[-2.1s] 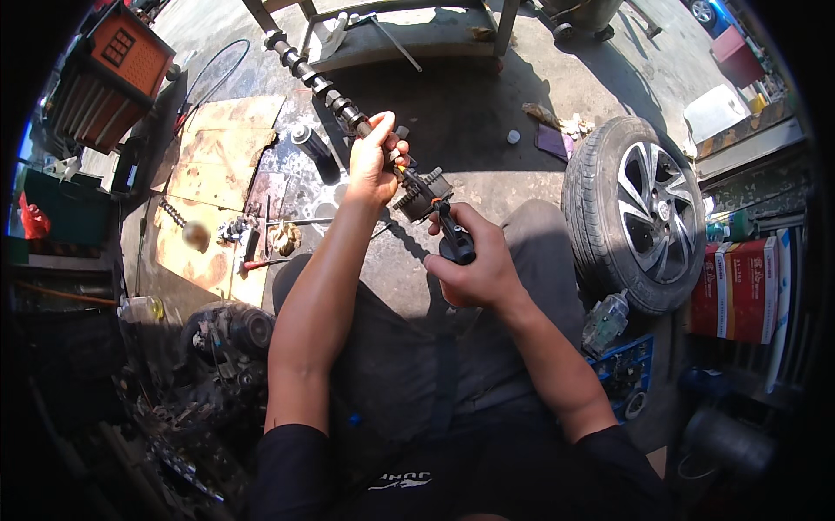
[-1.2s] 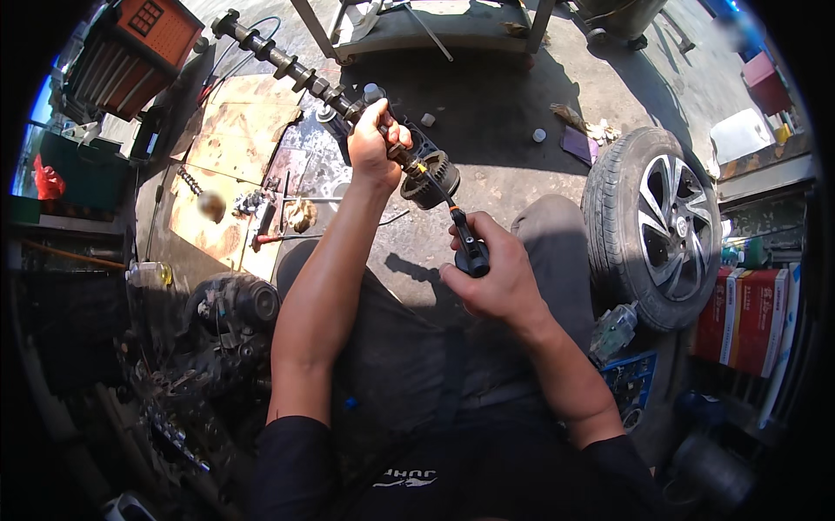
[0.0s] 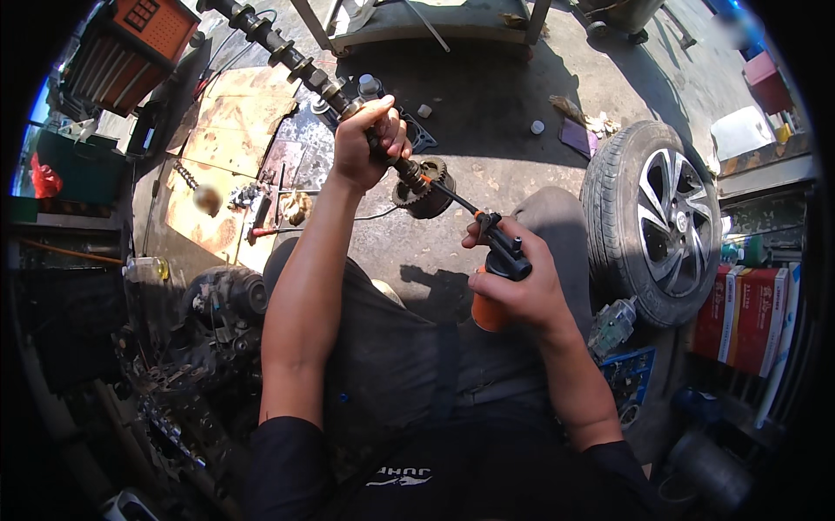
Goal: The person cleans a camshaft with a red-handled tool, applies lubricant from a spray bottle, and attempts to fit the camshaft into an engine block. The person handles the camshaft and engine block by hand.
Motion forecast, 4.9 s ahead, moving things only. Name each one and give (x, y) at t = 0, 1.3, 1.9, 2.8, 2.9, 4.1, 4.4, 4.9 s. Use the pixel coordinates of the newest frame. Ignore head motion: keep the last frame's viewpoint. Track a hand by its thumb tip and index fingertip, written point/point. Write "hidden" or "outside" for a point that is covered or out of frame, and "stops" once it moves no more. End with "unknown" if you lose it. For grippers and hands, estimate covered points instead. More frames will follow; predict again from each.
steel camshaft with gear: (346, 107) (360, 110) (370, 108) (364, 119) (368, 122) (401, 168) (395, 158) (394, 158)
orange oil can with black pump and spout: (497, 280) (499, 284) (484, 253) (492, 252) (494, 254) (483, 249) (476, 247) (466, 230)
left hand: (386, 98)/(373, 133) (398, 120)/(393, 139) (408, 123)/(405, 135) (408, 120)/(406, 133) (410, 120)/(408, 136) (423, 175)/(419, 173) (416, 161)/(409, 153) (413, 143)/(403, 140)
right hand: (473, 274)/(474, 237) (477, 286)/(472, 252) (456, 257)/(458, 218) (469, 250)/(465, 209) (472, 252)/(468, 211) (464, 246)/(464, 216) (457, 244)/(456, 213) (444, 225)/(446, 204)

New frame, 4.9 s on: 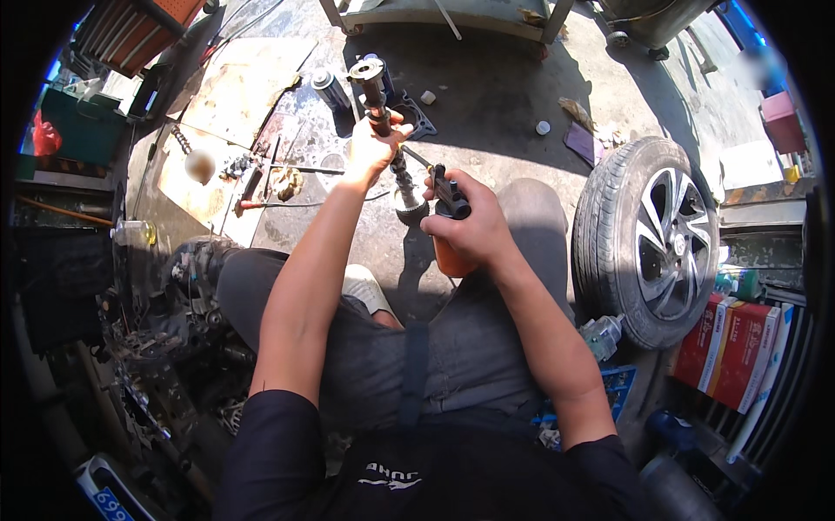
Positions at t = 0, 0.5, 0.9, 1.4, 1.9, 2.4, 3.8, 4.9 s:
steel camshaft with gear: (389, 141) (387, 147) (389, 149) (391, 152) (389, 151) (390, 148) (392, 144) (300, 106)
orange oil can with black pump and spout: (453, 224) (453, 218) (443, 206) (455, 207) (460, 214) (458, 217) (458, 213) (445, 207)
left hand: (410, 128)/(401, 123) (403, 119)/(392, 108) (404, 105)/(389, 99) (408, 105)/(399, 104) (409, 91)/(400, 95) (407, 96)/(396, 93) (411, 133)/(403, 139) (327, 102)/(307, 81)
right hand: (429, 216)/(434, 194) (430, 212)/(432, 183) (423, 200)/(427, 167) (432, 204)/(437, 168) (440, 212)/(443, 173) (437, 214)/(440, 180) (439, 214)/(444, 183) (416, 226)/(398, 160)

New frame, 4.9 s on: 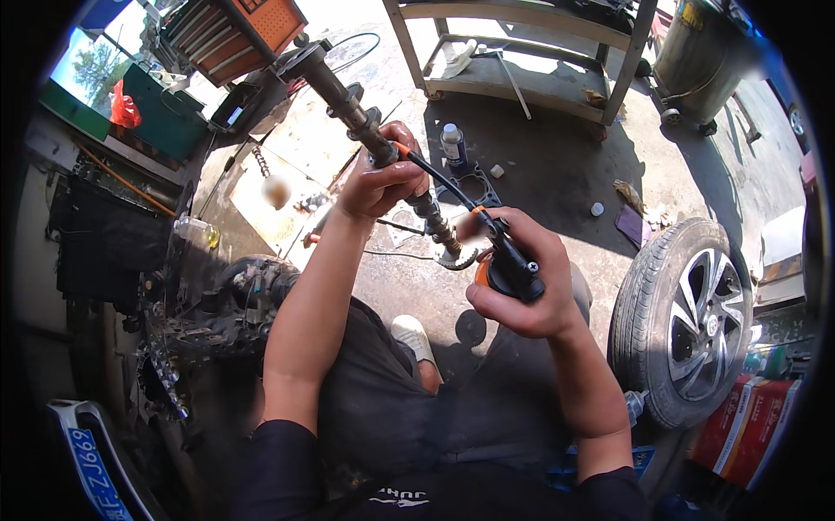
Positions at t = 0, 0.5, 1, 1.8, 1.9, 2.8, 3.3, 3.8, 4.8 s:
steel camshaft with gear: (398, 169) (379, 165) (319, 187) (171, 364) (165, 386) (166, 440) (150, 379) (165, 372) (177, 383)
orange oil can with black pump and spout: (506, 271) (485, 264) (487, 217) (544, 295) (531, 310) stops
left hand: (421, 171)/(406, 149) (404, 167)/(390, 143) (347, 198)/(330, 176) (124, 363)/(115, 359) (118, 382)/(110, 380) (123, 430)/(134, 423) (124, 359)/(133, 355) (147, 350)/(156, 354) (161, 358)/(171, 363)
right hand: (481, 283)/(475, 231) (457, 279)/(450, 226) (475, 224)/(480, 177) (545, 277)/(560, 258) (536, 266)/(552, 246) (255, 466)/(245, 431) (187, 407)/(194, 393) (188, 394)/(199, 398) (188, 404)/(198, 411)

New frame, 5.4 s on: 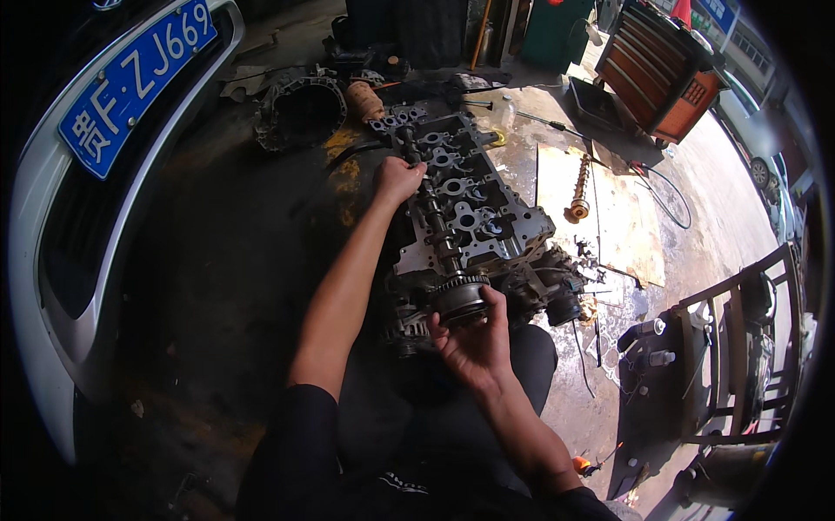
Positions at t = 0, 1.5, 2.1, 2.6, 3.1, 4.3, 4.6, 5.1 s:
steel camshaft with gear: (432, 212) (438, 212) (490, 177) (490, 189) (495, 196) (485, 176) (489, 174) (437, 202)
left hand: (424, 165)/(410, 180) (415, 124)/(411, 129) (452, 108)/(446, 111) (457, 115)/(450, 118) (458, 108)/(452, 111) (450, 109)/(448, 112) (448, 96)/(448, 97) (403, 106)/(406, 104)
right hand: (487, 286)/(456, 291) (482, 312)/(456, 314) (557, 253)/(521, 258) (560, 258)/(519, 259) (566, 266)/(517, 267) (559, 260)/(515, 259) (561, 259)/(514, 261) (495, 285)/(444, 287)

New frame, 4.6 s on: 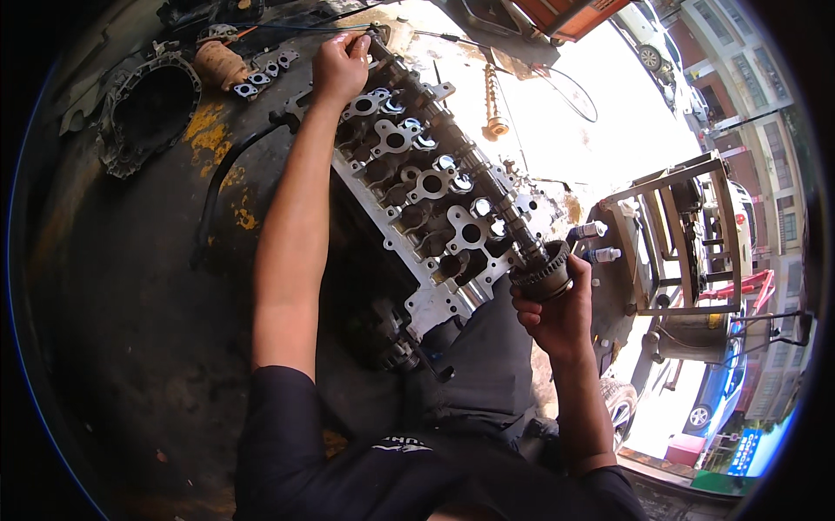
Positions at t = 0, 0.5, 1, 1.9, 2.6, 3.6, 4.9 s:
steel camshaft with gear: (465, 152) (410, 211) (408, 209) (389, 196) (402, 207) (380, 202) (352, 187)
left hand: (367, 39)/(363, 39) (300, 65)/(302, 60) (300, 77)/(299, 72) (306, 80)/(307, 77) (304, 80)/(300, 77) (293, 82)/(279, 77) (272, 70)/(268, 70)
right hand: (576, 254)/(524, 263) (532, 312)/(468, 325) (520, 299)/(461, 313) (525, 296)/(465, 306) (462, 331)/(505, 290) (456, 331)/(505, 282) (448, 346)/(511, 294)

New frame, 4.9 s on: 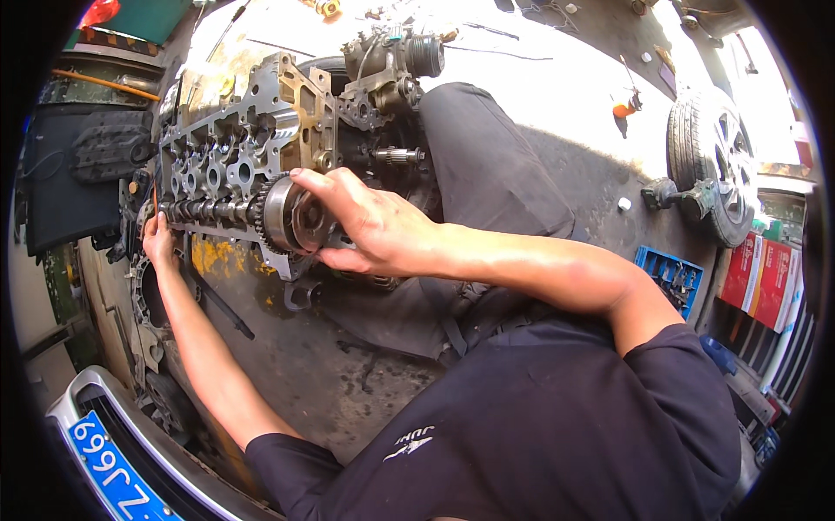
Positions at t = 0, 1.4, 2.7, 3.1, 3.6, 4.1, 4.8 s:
steel camshaft with gear: (232, 211) (240, 209) (235, 210) (232, 204) (245, 189) (243, 187) (254, 188)
left hand: (161, 213)/(162, 213) (156, 208)/(160, 212) (156, 217)/(161, 216) (148, 201)/(157, 210) (165, 187)/(170, 201) (163, 186)/(163, 197) (159, 194)/(159, 199)
right hand: (334, 255)/(303, 171) (326, 264)/(317, 178) (337, 243)/(288, 164) (308, 253)/(308, 164) (306, 238)/(331, 172) (313, 211)/(340, 209) (318, 238)/(340, 160)

